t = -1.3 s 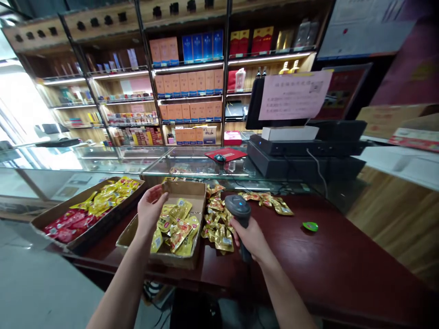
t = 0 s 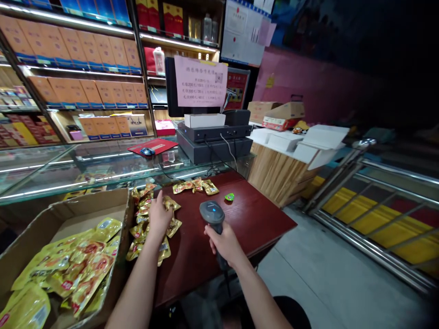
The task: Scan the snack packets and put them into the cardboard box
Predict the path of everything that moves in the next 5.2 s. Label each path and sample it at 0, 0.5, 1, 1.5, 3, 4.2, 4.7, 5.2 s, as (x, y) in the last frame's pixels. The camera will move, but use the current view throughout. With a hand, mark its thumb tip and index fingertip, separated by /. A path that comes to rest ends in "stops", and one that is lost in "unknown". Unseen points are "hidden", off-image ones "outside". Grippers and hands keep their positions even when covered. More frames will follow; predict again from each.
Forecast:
gray handheld barcode scanner: (213, 216) (204, 219) (204, 221) (203, 222) (217, 221) (200, 231) (213, 228) (177, 221)
gold snack packet: (169, 204) (182, 201) (184, 204) (184, 204) hidden hidden hidden hidden
gold snack packet: hidden hidden hidden hidden (149, 211) (186, 207) (183, 201) (27, 220)
left hand: (171, 208)/(165, 193) (180, 197)/(174, 196) (178, 194)/(174, 193) (180, 194)/(175, 193) (168, 220)/(161, 215) (186, 205)/(182, 192) (181, 201)/(178, 187) (38, 222)/(22, 201)

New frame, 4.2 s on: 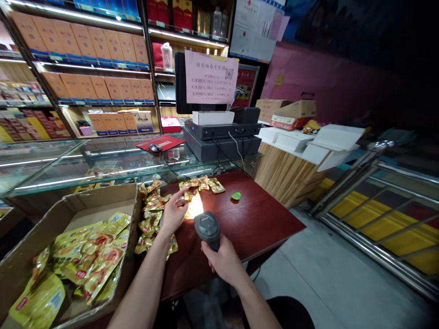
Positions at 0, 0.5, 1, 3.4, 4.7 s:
gray handheld barcode scanner: (207, 228) (220, 226) (185, 218) (213, 234) (181, 233)
gold snack packet: (193, 204) (191, 198) (46, 211) hidden hidden
left hand: (193, 202)/(189, 189) (189, 199)/(185, 185) (56, 213)/(42, 193) (196, 204)/(192, 198) (96, 210)/(89, 202)
right hand: (201, 242)/(201, 239) (211, 240)/(215, 240) (173, 236)/(182, 236) (207, 250)/(208, 245) (172, 253)/(178, 248)

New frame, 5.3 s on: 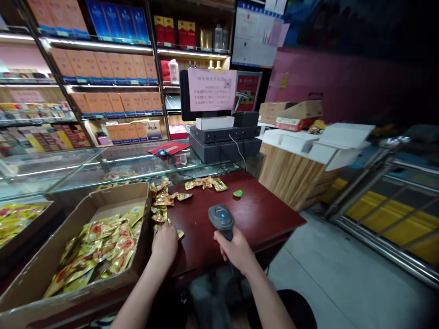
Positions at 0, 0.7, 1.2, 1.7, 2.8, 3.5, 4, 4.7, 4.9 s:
gray handheld barcode scanner: (221, 219) (214, 225) (212, 224) (213, 220) (219, 219) (225, 224) (220, 225) stops
gold snack packet: (176, 233) (197, 208) (199, 201) (188, 192) hidden hidden hidden hidden hidden
gold snack packet: hidden hidden hidden hidden (185, 193) (199, 204) (202, 201) (204, 200) (200, 197)
left hand: (171, 232)/(174, 234) (204, 207)/(195, 203) (206, 197)/(194, 196) (193, 189)/(183, 188) (184, 190)/(186, 186) (194, 201)/(197, 197) (206, 199)/(201, 193) (208, 200)/(203, 194) (205, 197)/(200, 190)
right hand: (215, 231)/(218, 233) (210, 237)/(211, 236) (207, 237)/(208, 234) (205, 232)/(209, 232) (213, 232)/(216, 232) (220, 236)/(222, 236) (216, 239)/(218, 237) stops

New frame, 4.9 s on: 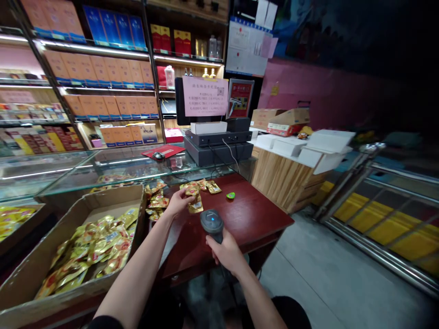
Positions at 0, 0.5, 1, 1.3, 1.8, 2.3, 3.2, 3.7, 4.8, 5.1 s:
gray handheld barcode scanner: (212, 224) (178, 221) (191, 222) (212, 222) (217, 220) (219, 224) (219, 219) (184, 214) (213, 224) (220, 229)
gold snack packet: (193, 198) (83, 196) hidden hidden hidden hidden hidden hidden hidden hidden
gold snack packet: hidden hidden hidden hidden (195, 211) (200, 205) (199, 204) (109, 190) hidden hidden
gold snack packet: hidden hidden hidden hidden (162, 214) (162, 214) (162, 214) (162, 214) (170, 217) (199, 215)
left hand: (198, 198)/(194, 192) (93, 193)/(84, 180) (161, 197)/(160, 188) (172, 202)/(166, 193) (186, 213)/(192, 206) (205, 207)/(200, 206) (204, 205)/(199, 204) (109, 193)/(107, 190) (167, 220)/(167, 218) (202, 218)/(198, 213)
right hand: (207, 237)/(209, 236) (171, 236)/(176, 235) (184, 237)/(188, 236) (206, 235)/(209, 235) (212, 231)/(214, 231) (214, 235)/(215, 234) (212, 230)/(215, 231) (176, 228)/(182, 230) (208, 236)/(211, 239) (214, 241)/(216, 241)

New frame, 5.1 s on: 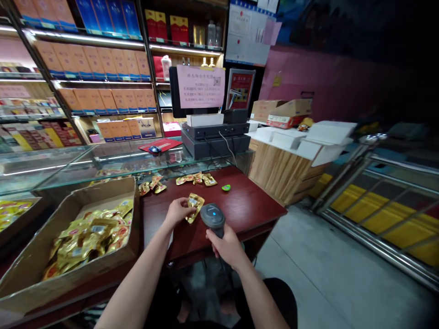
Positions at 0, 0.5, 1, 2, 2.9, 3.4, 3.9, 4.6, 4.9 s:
gray handheld barcode scanner: (213, 218) (213, 218) (215, 216) (216, 204) (214, 223) (203, 221) (190, 219) (178, 213) (206, 211)
gold snack packet: (194, 207) (203, 202) (199, 201) hidden hidden hidden hidden hidden hidden
gold snack packet: (209, 180) (209, 180) (209, 180) (209, 180) (194, 205) (179, 198) (177, 194) (85, 204) hidden
left hand: (197, 209)/(193, 204) (204, 205)/(200, 200) (200, 203)/(196, 198) (197, 183)/(199, 180) (188, 209)/(186, 196) (180, 195)/(173, 195) (177, 193)/(172, 193) (97, 192)/(95, 192) (181, 184)/(182, 180)
right hand: (207, 230)/(209, 230) (208, 231)/(209, 231) (208, 228)/(211, 229) (209, 213)/(212, 215) (208, 233)/(211, 233) unknown

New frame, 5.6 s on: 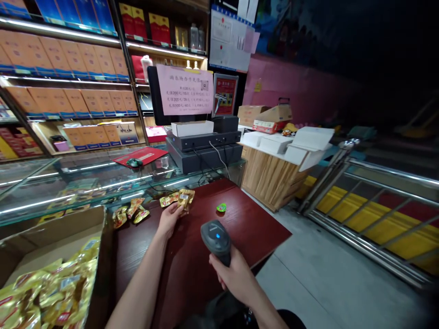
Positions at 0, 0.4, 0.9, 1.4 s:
gray handheld barcode scanner: (216, 239) (202, 226) (209, 230) (176, 240)
left hand: (187, 205)/(185, 204) (193, 208)/(190, 205) (187, 204)/(181, 200) (30, 265)/(26, 252)
right hand: (210, 254)/(213, 255) (195, 241)/(200, 243) (197, 246)/(203, 247) (164, 262)/(173, 264)

